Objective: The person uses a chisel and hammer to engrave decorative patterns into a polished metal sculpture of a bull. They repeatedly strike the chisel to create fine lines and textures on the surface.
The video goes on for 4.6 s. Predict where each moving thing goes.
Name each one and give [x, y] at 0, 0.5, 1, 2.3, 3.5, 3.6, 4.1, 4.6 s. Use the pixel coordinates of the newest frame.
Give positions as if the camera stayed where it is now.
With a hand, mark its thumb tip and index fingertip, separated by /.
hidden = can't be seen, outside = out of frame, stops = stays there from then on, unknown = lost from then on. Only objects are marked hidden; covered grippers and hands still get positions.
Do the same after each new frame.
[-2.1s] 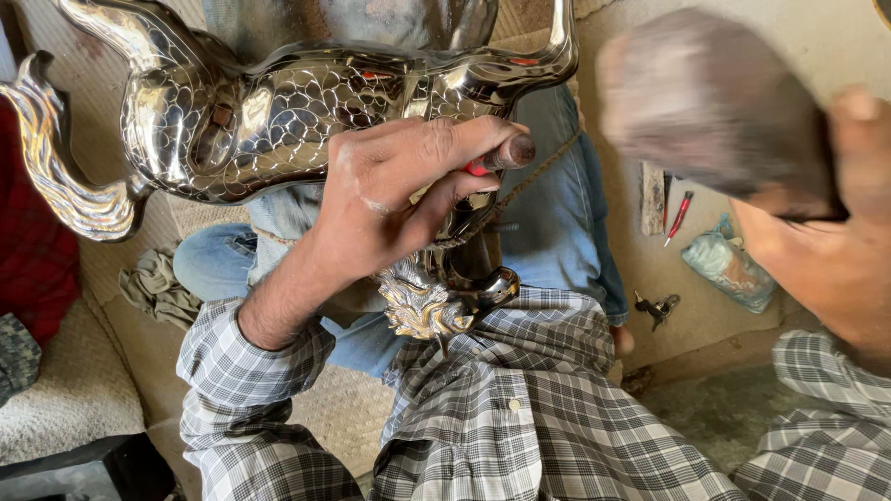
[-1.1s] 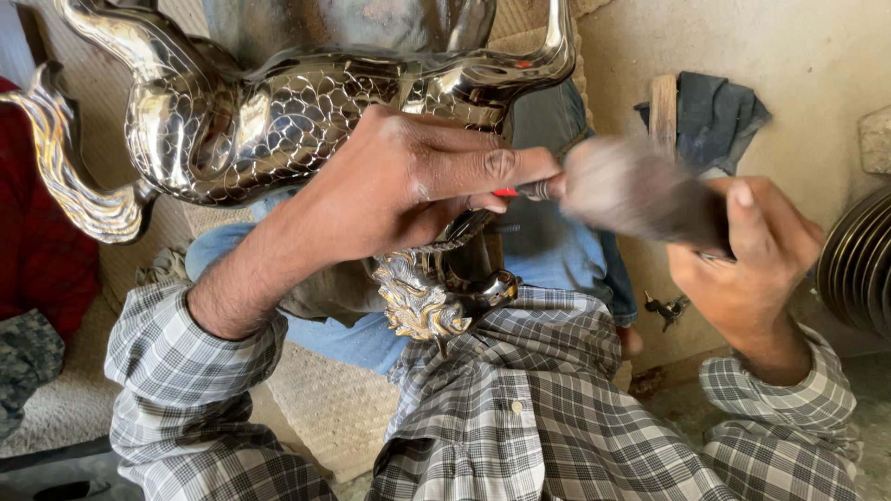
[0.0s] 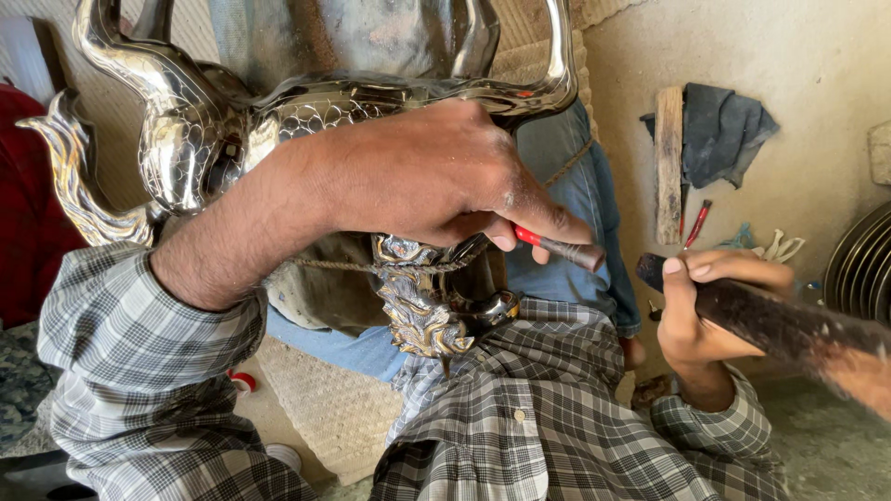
dark wooden mallet: [787, 327] [727, 262] [817, 258] [766, 98] [609, 120] [580, 181] [671, 134] [743, 242]
metal chisel with red band: [543, 242] [556, 239] [535, 203] [474, 182] hidden hidden [451, 149] [531, 202]
left hand: [515, 251]/[597, 244] [500, 212]/[586, 221] [465, 206]/[551, 186] [476, 188]/[485, 150] [424, 226]/[422, 190] [416, 219]/[402, 196] [461, 163]/[462, 116] [475, 188]/[575, 185]
right hand: [677, 259]/[732, 264] [664, 232]/[680, 225] [727, 218]/[855, 218] [721, 173]/[769, 87] [720, 153]/[678, 53] [723, 173]/[631, 123] [666, 196]/[736, 104] [622, 249]/[732, 237]

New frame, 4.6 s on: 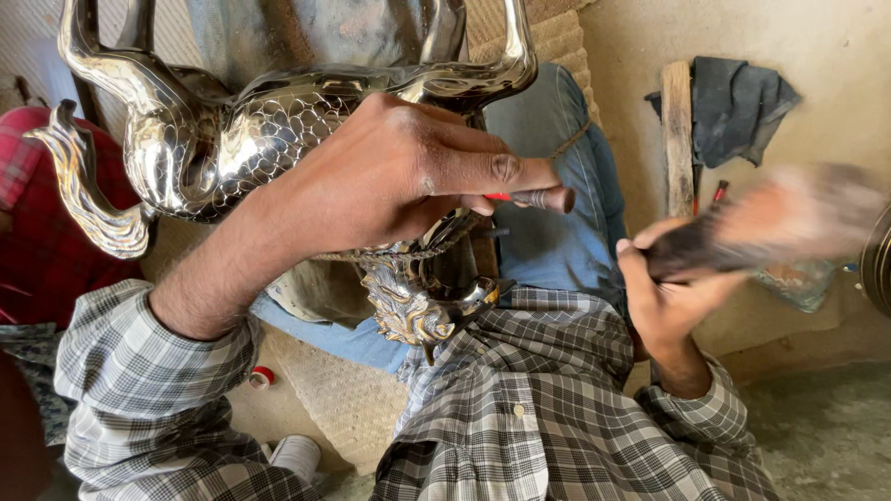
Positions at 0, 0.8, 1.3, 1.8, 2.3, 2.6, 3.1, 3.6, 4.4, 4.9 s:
dark wooden mallet: [759, 227] [729, 276] [685, 242] [649, 248] [778, 274] [682, 169] [811, 94] [594, 69] [655, 99] [612, 192]
metal chisel with red band: [515, 198] [519, 228] [530, 211] [532, 215] [538, 201] [447, 118] [418, 152] [431, 153] [481, 166] [500, 199]
left hand: [462, 187]/[556, 178] [474, 218]/[554, 215] [507, 221]/[577, 211] [498, 220]/[568, 215] [467, 188]/[566, 177] [452, 126]/[460, 85] [443, 157]/[412, 122] [441, 168]/[414, 133] [443, 179]/[493, 132] [457, 199]/[518, 179]
right hand: [631, 240]/[746, 222] [620, 222]/[669, 221] [608, 230]/[650, 215] [626, 227]/[672, 226] [641, 222]/[690, 215] [652, 210]/[734, 174] [715, 141]/[749, 84] [702, 131]/[693, 28] [689, 168]/[735, 69] [652, 214]/[704, 163]

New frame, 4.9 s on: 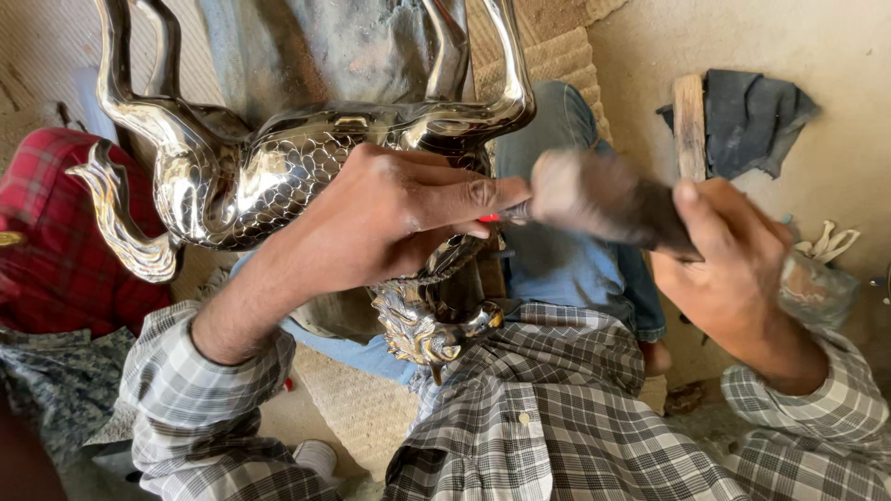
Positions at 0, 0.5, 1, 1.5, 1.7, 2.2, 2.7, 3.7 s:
dark wooden mallet: [615, 203] [681, 202] [763, 240] [631, 167] [820, 187] [614, 169] [631, 178] [535, 168]
metal chisel with red band: [498, 216] [526, 219] [514, 228] [478, 177] [475, 181] [485, 187] [513, 206] hidden
left hand: [458, 216]/[514, 197] [464, 209]/[554, 207] [439, 214]/[531, 209] [480, 195]/[485, 139] [474, 198]/[477, 151] [448, 183]/[512, 147] [460, 193]/[520, 190] [419, 223]/[395, 207]
right hand: [657, 223]/[705, 175] [638, 240]/[701, 193] [662, 228]/[681, 219] [676, 200]/[737, 162] [703, 200]/[754, 156] [676, 210]/[721, 149] [667, 216]/[715, 167] [696, 172]/[608, 135]

